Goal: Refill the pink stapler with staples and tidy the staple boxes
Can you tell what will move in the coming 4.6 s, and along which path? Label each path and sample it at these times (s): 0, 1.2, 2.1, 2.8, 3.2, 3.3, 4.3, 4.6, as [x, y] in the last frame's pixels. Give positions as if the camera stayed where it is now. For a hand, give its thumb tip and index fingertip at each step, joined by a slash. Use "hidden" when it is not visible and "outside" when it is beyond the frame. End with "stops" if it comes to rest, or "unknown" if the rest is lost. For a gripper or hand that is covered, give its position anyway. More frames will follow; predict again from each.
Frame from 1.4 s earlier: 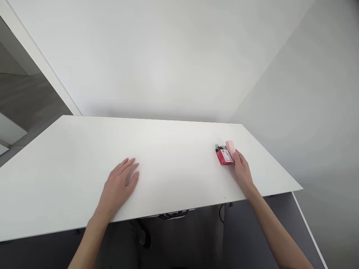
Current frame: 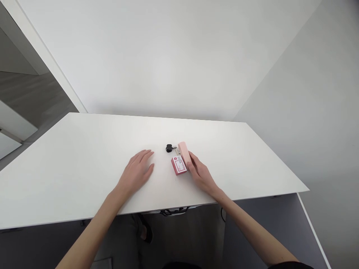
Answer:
bunch of black-headed keys: [170, 148] [104, 144] [109, 149] stops
red and white staple box: [179, 164] [180, 165] [180, 165] [175, 164] [135, 156] [121, 157] [97, 165] [80, 168]
left hand: [152, 165]/[154, 153] [106, 144]/[106, 140] [145, 157]/[141, 144] [180, 173]/[174, 151] [144, 164]/[129, 146] [132, 164]/[114, 148] [106, 171]/[87, 156] [90, 174]/[66, 159]

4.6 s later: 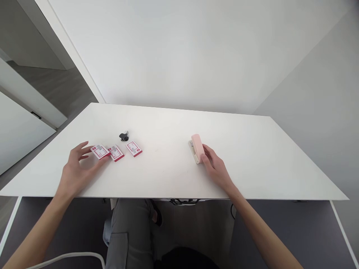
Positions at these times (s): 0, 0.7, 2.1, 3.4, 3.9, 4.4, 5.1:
pink stapler: [197, 148] [197, 148] [181, 144] [178, 151] stops
red and white staple box: [100, 151] [115, 150] [106, 155] stops
red and white staple box: [116, 153] [125, 150] [117, 151] stops
left hand: [108, 158]/[88, 142] [136, 160]/[140, 150] [172, 150]/[170, 142] [177, 154]/[172, 154] [177, 156]/[174, 154] [179, 159]/[178, 158] [178, 159]/[178, 159]
right hand: [203, 154]/[201, 145] [202, 155]/[201, 145] [185, 147]/[183, 140] [179, 153]/[179, 149] [181, 153]/[180, 147] stops

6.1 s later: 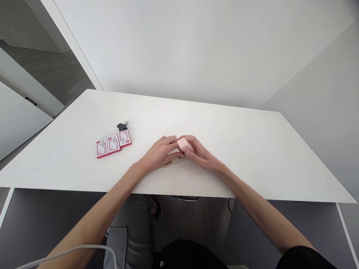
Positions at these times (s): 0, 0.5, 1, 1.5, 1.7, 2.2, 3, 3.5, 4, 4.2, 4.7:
pink stapler: [182, 149] [182, 151] [181, 151] [182, 152] [182, 152] [179, 154] [179, 154] [180, 154] [180, 150] [179, 145] [144, 127]
silver strip of staples: hidden hidden hidden hidden hidden [156, 146] [154, 144] [153, 144] [153, 144] [153, 145] [146, 147]
left hand: [182, 153]/[182, 153] [182, 152]/[181, 154] [180, 153]/[181, 156] [182, 152]/[182, 155] [178, 152]/[178, 154] [154, 144]/[151, 147] [152, 144]/[150, 147] [151, 143]/[149, 146] [151, 144]/[149, 147] [150, 145]/[150, 148] [143, 146]/[143, 148]
right hand: [187, 152]/[180, 144] [188, 152]/[180, 145] [188, 152]/[180, 144] [188, 152]/[180, 144] [188, 152]/[181, 144] [183, 154]/[180, 146] [182, 156]/[179, 148] [181, 157]/[179, 149] [181, 154]/[180, 147] [178, 148]/[179, 142] [144, 131]/[145, 119]

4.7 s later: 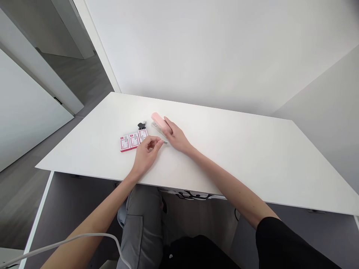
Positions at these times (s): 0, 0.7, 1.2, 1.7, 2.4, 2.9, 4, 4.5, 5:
pink stapler: [161, 126] [153, 121] stops
red and white staple box: [143, 135] [143, 135] [155, 143] [171, 150] [185, 146] [189, 153] [194, 157] [192, 157] [190, 156]
silver strip of staples: [165, 143] [170, 142] [191, 146] [195, 146] [198, 141] [192, 144] hidden hidden hidden
left hand: [163, 141]/[161, 144] [161, 141]/[161, 142] [157, 152]/[158, 146] [174, 153]/[170, 144] [186, 151]/[182, 141] [184, 151]/[177, 141] [186, 153]/[184, 145] [187, 154]/[187, 147] [193, 163]/[188, 154]
right hand: [163, 129]/[163, 118] [171, 144]/[171, 144] [193, 144]/[192, 147] [197, 146]/[195, 148] [199, 141]/[196, 144] [195, 145]/[192, 146] [190, 163]/[190, 154] [189, 163]/[187, 154] [190, 160]/[188, 152]

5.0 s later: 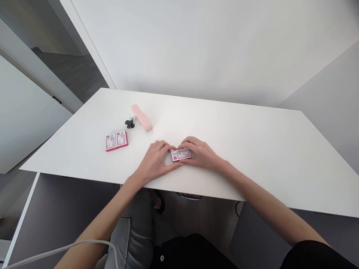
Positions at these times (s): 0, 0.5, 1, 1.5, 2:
red and white staple box: [181, 155] [180, 152] [150, 147] [137, 146] [136, 140]
left hand: [182, 163]/[176, 154] [180, 161]/[176, 153] [150, 153]/[145, 147] [140, 151]/[129, 150] [140, 144]/[129, 143]
right hand: [179, 160]/[177, 152] [180, 158]/[179, 148] [183, 153]/[181, 146] stops

